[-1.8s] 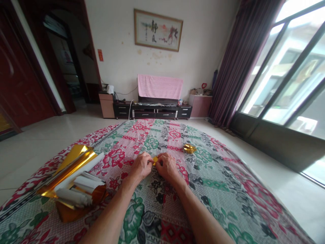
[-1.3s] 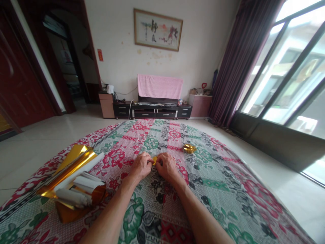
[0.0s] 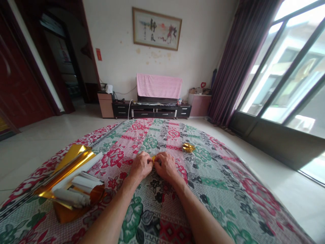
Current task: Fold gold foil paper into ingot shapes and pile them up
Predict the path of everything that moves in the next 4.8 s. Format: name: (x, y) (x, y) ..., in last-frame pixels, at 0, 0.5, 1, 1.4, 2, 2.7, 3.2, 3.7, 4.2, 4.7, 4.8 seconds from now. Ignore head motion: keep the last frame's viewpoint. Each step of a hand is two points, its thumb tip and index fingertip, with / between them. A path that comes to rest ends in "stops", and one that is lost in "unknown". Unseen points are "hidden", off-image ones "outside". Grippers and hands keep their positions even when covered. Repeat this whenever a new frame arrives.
left hand: (150, 162)/(152, 163) (150, 162)/(152, 162) (148, 161)/(151, 160) (150, 161)/(152, 162) (150, 159)/(153, 162) (151, 161)/(155, 163) (151, 167)/(155, 166) (154, 167)/(156, 164) (155, 164)/(157, 165) (153, 162)/(154, 166) (153, 162)/(153, 166)
right hand: (157, 163)/(155, 162) (159, 161)/(155, 158) (162, 162)/(156, 159) (162, 162)/(156, 162) (164, 168)/(156, 167) (162, 168)/(156, 167) (162, 167)/(156, 168) (163, 165)/(157, 166) (164, 165)/(157, 166) (163, 163)/(158, 165) (162, 162)/(158, 165)

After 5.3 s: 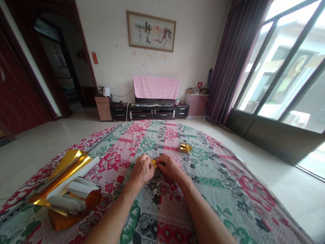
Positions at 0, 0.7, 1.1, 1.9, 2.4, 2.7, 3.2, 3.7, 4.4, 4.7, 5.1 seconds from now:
left hand: (150, 164)/(151, 167) (150, 165)/(151, 168) (150, 165)/(151, 166) (149, 165)/(151, 167) (150, 166)/(151, 166) (146, 167)/(151, 164) (146, 163)/(151, 164) (148, 166)/(153, 167) (149, 159)/(152, 160) (149, 159)/(152, 156) (148, 159)/(151, 156)

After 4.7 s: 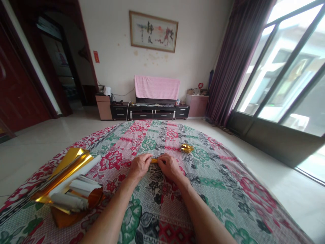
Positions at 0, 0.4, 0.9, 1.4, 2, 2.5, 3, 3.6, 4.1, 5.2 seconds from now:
right hand: (160, 161)/(158, 166) (160, 160)/(158, 164) (160, 160)/(157, 159) stops

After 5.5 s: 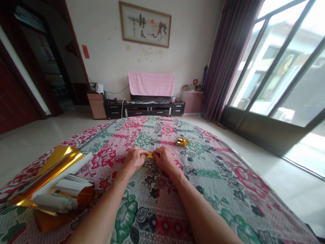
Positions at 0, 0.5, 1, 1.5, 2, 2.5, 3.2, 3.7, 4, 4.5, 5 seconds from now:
small folded gold foil paper: (149, 155) (149, 154) (149, 152) (151, 150) (152, 148) (152, 148) (150, 151) stops
left hand: (143, 155)/(147, 154) (144, 155)/(149, 154) (143, 150)/(147, 150) (146, 150)/(148, 150) (148, 149)/(149, 148) (147, 150)/(149, 149) (147, 148)/(150, 147) stops
right hand: (155, 154)/(152, 156) (156, 157)/(152, 156) (157, 151)/(153, 152) (158, 148)/(155, 146) (156, 148)/(155, 146) (155, 149)/(154, 146) (153, 153)/(151, 149) (156, 151)/(151, 150) stops

